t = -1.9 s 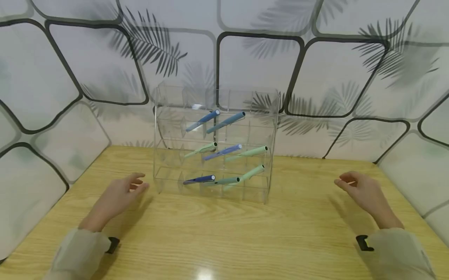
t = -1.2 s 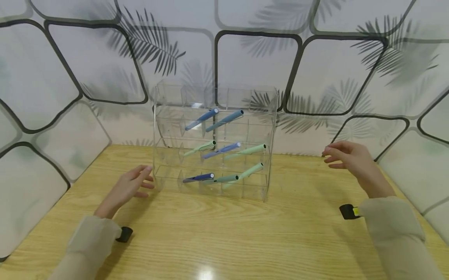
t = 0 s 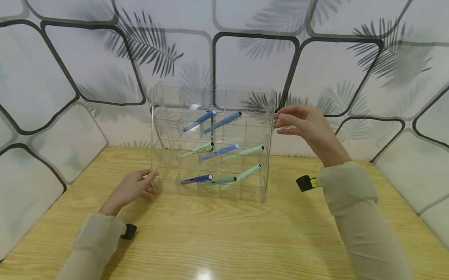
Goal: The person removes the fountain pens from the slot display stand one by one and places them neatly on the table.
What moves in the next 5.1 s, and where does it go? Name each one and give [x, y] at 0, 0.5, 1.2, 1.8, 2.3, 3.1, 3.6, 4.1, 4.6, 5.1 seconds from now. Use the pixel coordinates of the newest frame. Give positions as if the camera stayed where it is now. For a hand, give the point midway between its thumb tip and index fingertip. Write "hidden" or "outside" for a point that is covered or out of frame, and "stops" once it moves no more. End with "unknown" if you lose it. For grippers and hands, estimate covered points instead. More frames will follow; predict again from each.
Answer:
grey-blue fountain pen: [223, 121] [223, 121] [223, 121] [224, 122] [227, 121] [249, 115] [267, 117] [282, 127] [300, 136] [307, 147]
right hand: [277, 115] [259, 112] [243, 115] [234, 117] [237, 113] [264, 109] [283, 113] [301, 124] [321, 133] [324, 136]

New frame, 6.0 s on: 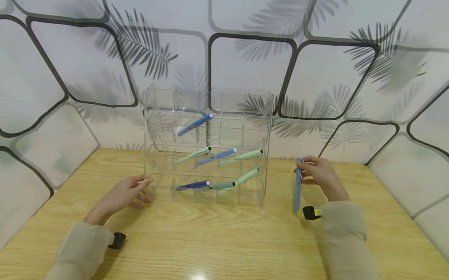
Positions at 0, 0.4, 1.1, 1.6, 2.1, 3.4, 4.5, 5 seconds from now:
grey-blue fountain pen: [298, 185] [291, 191] [285, 195] stops
right hand: [294, 163] [290, 171] [290, 173] [296, 149] [276, 126] [225, 116] [205, 117] [206, 116]

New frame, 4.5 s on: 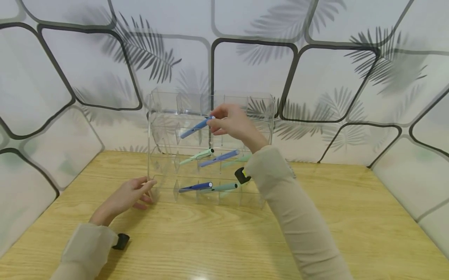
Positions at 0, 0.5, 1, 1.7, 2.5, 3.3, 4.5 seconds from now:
bright blue fountain pen: [198, 127] [199, 126] [209, 119] [231, 112] [267, 110] [295, 128] [301, 179]
right hand: [208, 119] [209, 119] [221, 112] [247, 103] [285, 96] [307, 107] [298, 157]

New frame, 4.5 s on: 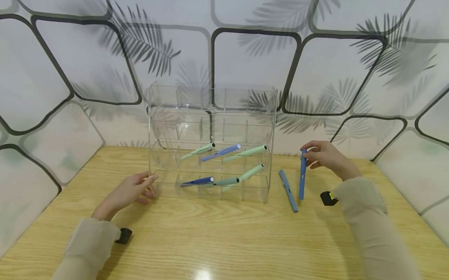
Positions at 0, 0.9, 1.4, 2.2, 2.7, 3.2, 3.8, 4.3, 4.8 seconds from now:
bright blue fountain pen: [303, 174] [298, 189] [290, 190] stops
right hand: [301, 152] [290, 168] [294, 166] [293, 150] [285, 143] [277, 143] [266, 149] [251, 152] [250, 149]

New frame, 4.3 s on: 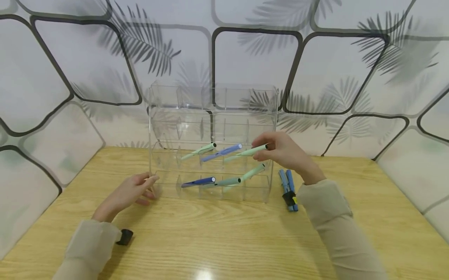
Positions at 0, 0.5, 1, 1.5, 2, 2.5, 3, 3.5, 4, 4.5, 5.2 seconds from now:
pale green fountain pen: [247, 152] [247, 152] [254, 148] [264, 143] [276, 137] [292, 138] [304, 143] [307, 155] [305, 170] [303, 181] [299, 190]
right hand: [253, 152] [251, 149] [261, 146] [273, 140] [284, 135] [300, 134] [311, 133] [308, 137] [304, 149] [299, 161] [293, 173]

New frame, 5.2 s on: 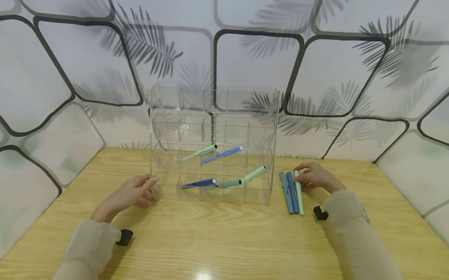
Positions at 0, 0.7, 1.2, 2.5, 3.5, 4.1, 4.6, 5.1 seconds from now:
periwinkle fountain pen: [223, 155] [223, 155] [223, 155] [223, 155] [226, 152] [241, 145] [253, 141] [268, 140]
right hand: [294, 175] [297, 158] [289, 148] [243, 148] [235, 148] [251, 141] [266, 133] [280, 127]

